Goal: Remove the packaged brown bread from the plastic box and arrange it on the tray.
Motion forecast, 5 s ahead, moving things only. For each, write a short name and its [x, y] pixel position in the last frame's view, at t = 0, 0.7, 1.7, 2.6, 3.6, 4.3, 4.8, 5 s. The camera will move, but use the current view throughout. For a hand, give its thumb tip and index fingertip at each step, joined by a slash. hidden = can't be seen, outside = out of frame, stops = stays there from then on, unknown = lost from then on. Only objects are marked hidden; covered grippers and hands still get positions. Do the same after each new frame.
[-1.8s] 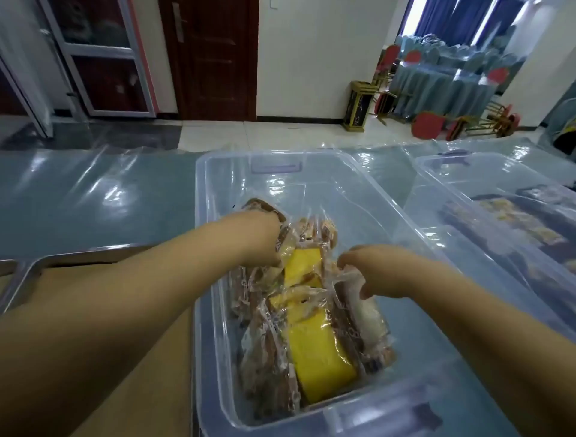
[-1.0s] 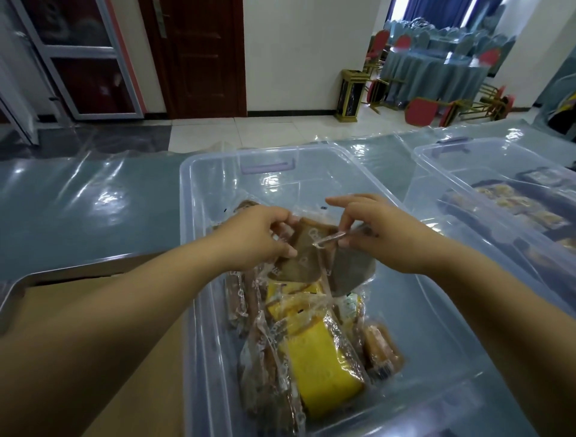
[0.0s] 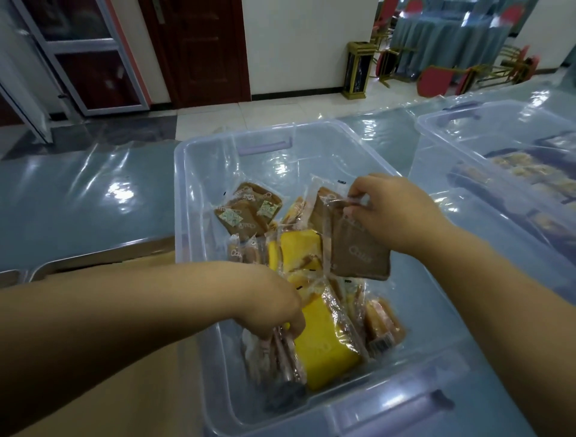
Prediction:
packaged brown bread slices: [356, 243] [255, 134] [73, 254] [154, 274] [166, 252] stops
packaged brown bread slices: [273, 360] [75, 198] [11, 263] [131, 283] [135, 263] stops
packaged brown bread slices: [249, 250] [249, 250] [249, 250] [249, 250] [249, 250] [249, 250] [249, 250] [254, 281]
left hand: [273, 329]/[295, 328] [6, 176]/[19, 159] [27, 272]/[10, 274] [142, 313]/[140, 284] [43, 349]/[43, 328] [166, 285]/[176, 270] [233, 252]/[267, 245] [250, 267]/[273, 262]
right hand: [348, 200]/[347, 194] [265, 65]/[289, 54] [91, 229]/[100, 224] [150, 313]/[156, 285] [60, 336]/[78, 295] [286, 268]/[281, 231] [305, 233]/[297, 208] [303, 218]/[304, 202]

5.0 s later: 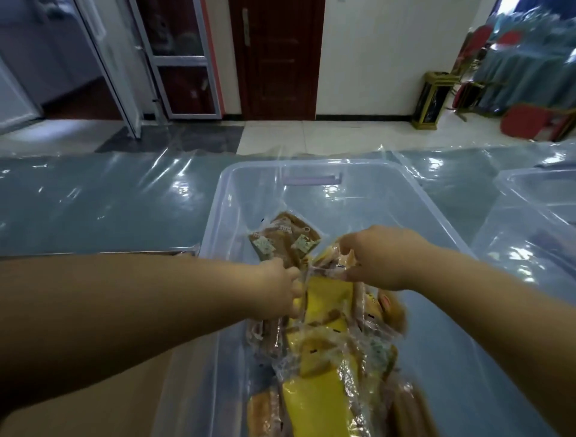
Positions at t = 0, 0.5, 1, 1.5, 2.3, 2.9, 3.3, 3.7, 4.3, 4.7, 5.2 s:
packaged brown bread slices: [268, 332] [275, 314] [279, 301] [289, 277] [51, 253] [47, 315] [124, 291] [123, 287] [136, 274] [105, 270] [98, 280]
packaged brown bread slices: [284, 239] [284, 239] [278, 230] [297, 212] [122, 201] [108, 302] [139, 284] [141, 281] [151, 279] [92, 279] [110, 285]
left hand: [269, 310]/[296, 307] [274, 281]/[282, 283] [272, 265]/[283, 268] [269, 238]/[285, 238] outside outside [94, 262]/[87, 268] [67, 314]/[90, 277] [100, 299]/[108, 268] [52, 313]/[62, 287] outside
right hand: [337, 271]/[341, 251] [331, 240]/[335, 228] [280, 243]/[288, 211] [303, 205]/[311, 181] [90, 149]/[131, 131] [88, 276]/[104, 269] [119, 263]/[133, 260] [101, 312]/[127, 262] [125, 297]/[138, 262] [64, 307]/[85, 275] [47, 380]/[70, 303]

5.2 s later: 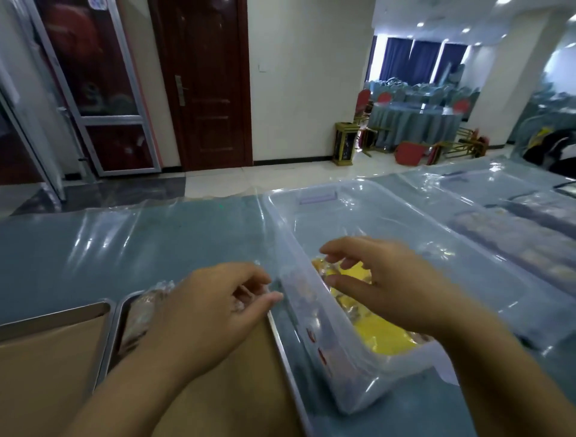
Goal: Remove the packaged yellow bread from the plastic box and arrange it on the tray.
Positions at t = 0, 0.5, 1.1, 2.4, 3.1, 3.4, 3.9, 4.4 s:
packaged yellow bread slices: [383, 335] [383, 335] [387, 335] [356, 310] [382, 213] [295, 261] outside outside
packaged yellow bread slices: [358, 268] [358, 268] [358, 268] [355, 278] [396, 190] [355, 207] [131, 356] [72, 350]
left hand: [282, 295]/[272, 290] [405, 304]/[392, 284] [383, 332]/[373, 295] [353, 307]/[344, 276] [366, 225]/[349, 201] [283, 272]/[234, 240] outside outside
right hand: [321, 276]/[310, 245] [432, 283]/[411, 258] [420, 293]/[407, 277] [365, 272]/[362, 251] [403, 195]/[416, 176] [371, 213]/[388, 192] [119, 361]/[136, 339] [52, 348]/[74, 341]

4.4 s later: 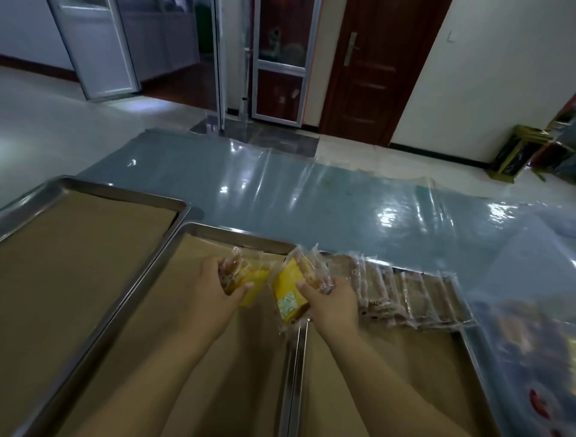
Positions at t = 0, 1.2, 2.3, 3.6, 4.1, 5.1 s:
packaged yellow bread slices: [248, 278] [259, 258] [254, 257] stops
packaged yellow bread slices: [297, 287] [294, 264] stops
left hand: [252, 283]/[230, 262] [259, 296]/[256, 263] outside outside outside outside
right hand: [297, 282]/[311, 283] [300, 276]/[309, 270] outside outside outside outside

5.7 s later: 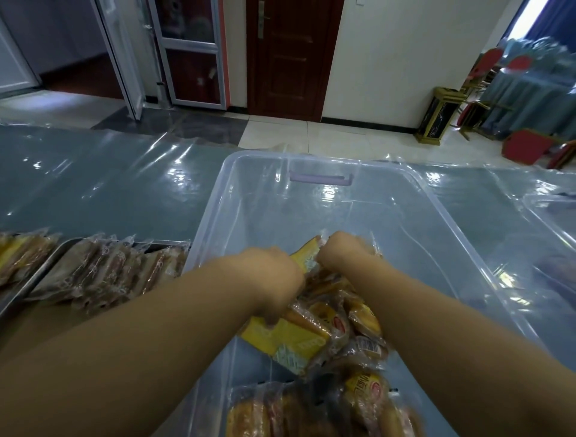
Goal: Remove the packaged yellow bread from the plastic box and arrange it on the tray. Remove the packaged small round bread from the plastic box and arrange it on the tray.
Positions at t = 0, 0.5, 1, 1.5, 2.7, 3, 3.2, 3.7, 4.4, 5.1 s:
packaged yellow bread slices: [288, 335] [289, 334] [206, 343] hidden outside outside outside outside outside outside
packaged yellow bread slices: [309, 257] [310, 250] [355, 172] hidden outside outside outside outside stops
left hand: [273, 319]/[286, 295] [272, 313]/[291, 291] [211, 292]/[212, 251] unknown
right hand: [322, 255]/[332, 250] [319, 248]/[326, 227] [382, 160]/[418, 105] unknown

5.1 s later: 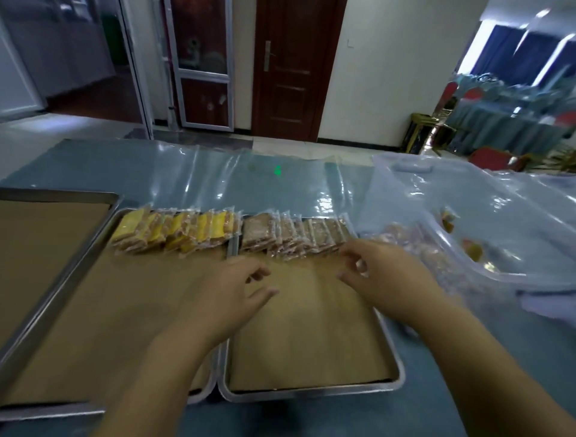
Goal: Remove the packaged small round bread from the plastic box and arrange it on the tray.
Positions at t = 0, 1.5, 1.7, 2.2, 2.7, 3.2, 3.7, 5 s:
packaged small round buns: hidden [445, 292] [445, 292] [429, 307] [436, 303] [444, 296] [457, 268] [185, 345]
packaged small round buns: hidden [467, 302] [467, 302] [467, 302] [467, 302] [477, 302] [487, 273] [251, 276]
left hand: [280, 287]/[274, 273] [443, 278]/[443, 265] [426, 285]/[425, 277] [418, 291]/[417, 285] [436, 298]/[431, 285] [451, 290]/[439, 270] [450, 262]/[452, 233] [177, 346]/[131, 321]
right hand: [333, 270]/[334, 248] [504, 273]/[481, 262] [504, 279]/[486, 273] [500, 277]/[488, 275] [492, 275]/[479, 276] [485, 288]/[460, 284] [486, 257]/[478, 259] [277, 291]/[278, 271]

